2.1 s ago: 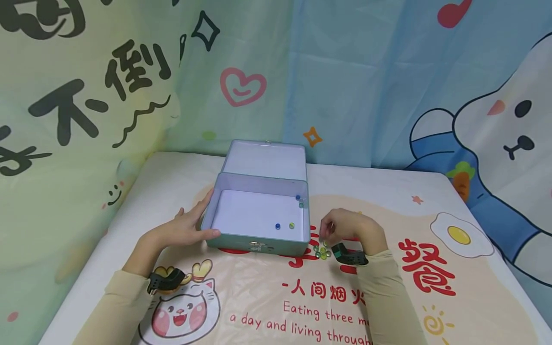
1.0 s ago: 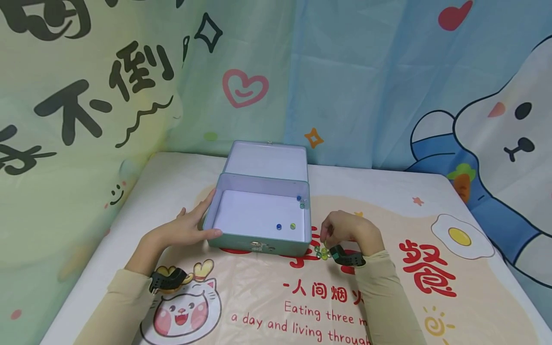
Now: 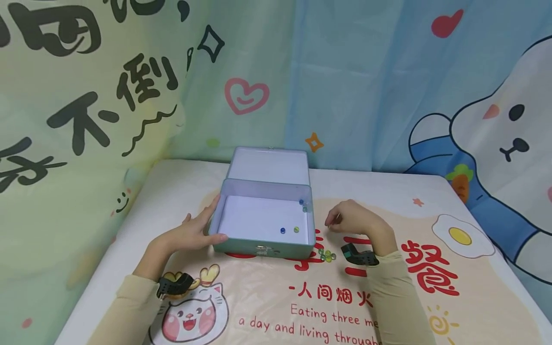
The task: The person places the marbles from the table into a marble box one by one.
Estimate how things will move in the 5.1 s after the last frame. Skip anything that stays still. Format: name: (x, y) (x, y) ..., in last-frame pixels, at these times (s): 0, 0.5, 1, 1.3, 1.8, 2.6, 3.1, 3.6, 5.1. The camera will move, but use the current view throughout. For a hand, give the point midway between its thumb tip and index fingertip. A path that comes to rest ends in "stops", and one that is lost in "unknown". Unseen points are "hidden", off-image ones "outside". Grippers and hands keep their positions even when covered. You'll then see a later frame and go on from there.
green glass marble: (327, 227) (322, 215) (307, 204) (295, 199) (279, 196) (271, 209) (271, 213) (271, 213) (281, 221)
right hand: (333, 226) (328, 216) (315, 203) (303, 200) (287, 196) (280, 208) (280, 211) (281, 211) (305, 202)

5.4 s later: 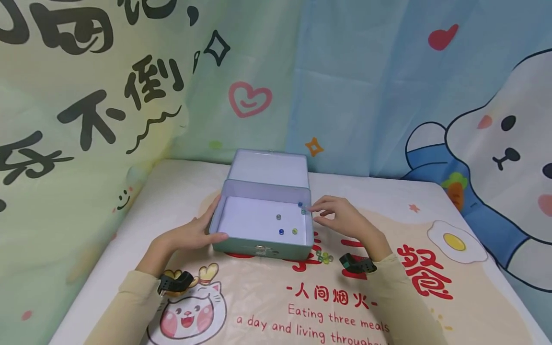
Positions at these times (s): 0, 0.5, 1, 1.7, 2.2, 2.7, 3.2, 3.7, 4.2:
blue-green glass marble: (330, 259) (330, 259) (330, 259) (330, 259) (331, 257) (333, 254) (331, 244) (325, 239) (323, 235)
right hand: (317, 214) (326, 221) (333, 240) (336, 252) (336, 254) (338, 252) (335, 243) (329, 238) (327, 234)

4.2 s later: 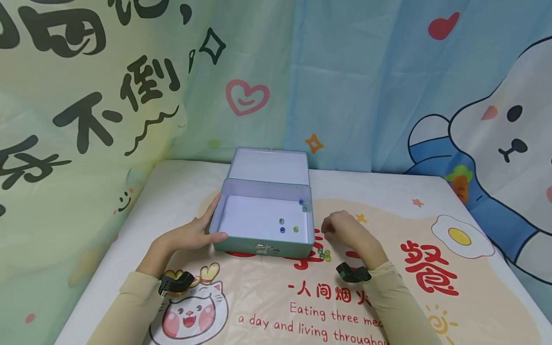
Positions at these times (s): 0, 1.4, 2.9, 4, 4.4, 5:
blue-green glass marble: (324, 233) (319, 214) (286, 194) (277, 205) (276, 209) (278, 213)
right hand: (329, 231) (322, 214) (291, 195) (283, 205) (282, 209) (284, 212)

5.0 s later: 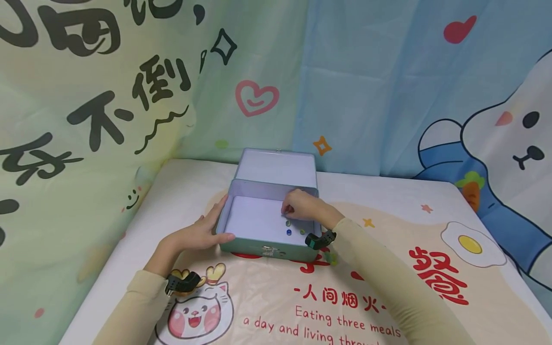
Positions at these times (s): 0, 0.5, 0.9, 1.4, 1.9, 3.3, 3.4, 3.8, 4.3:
right hand: (291, 214) (292, 215) (291, 214) (288, 206) (311, 205) (340, 245) (340, 246) (339, 249) (340, 252)

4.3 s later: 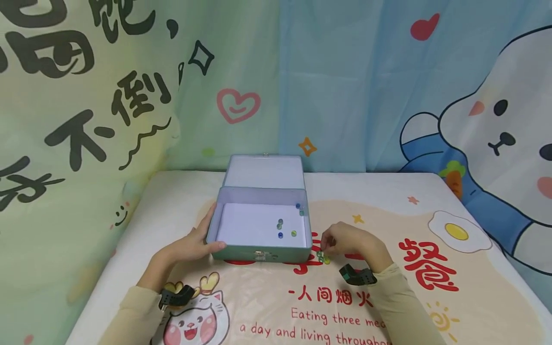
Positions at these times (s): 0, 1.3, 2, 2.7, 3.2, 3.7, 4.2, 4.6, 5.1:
yellow-green glass marble: (325, 254) (325, 254) (326, 250) (323, 246) (322, 241) (323, 233) (323, 225) (321, 220) (315, 221)
right hand: (330, 250) (329, 253) (331, 250) (329, 244) (328, 239) (327, 232) (325, 225) (322, 221) (317, 222)

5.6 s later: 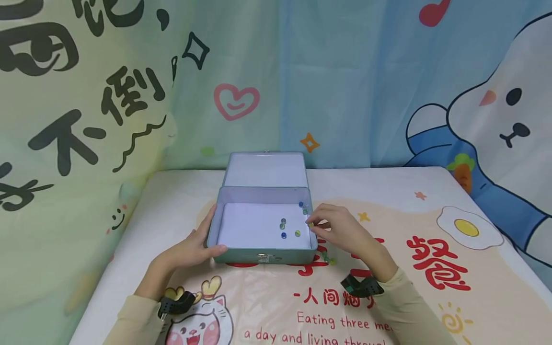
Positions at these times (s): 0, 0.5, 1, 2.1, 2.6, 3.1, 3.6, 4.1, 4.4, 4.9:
yellow-green glass marble: (310, 224) (302, 223) (292, 220) (279, 215) (272, 212) (271, 210) (273, 213) stops
right hand: (314, 226) (307, 225) (297, 222) (286, 215) (279, 211) (277, 210) (280, 212) stops

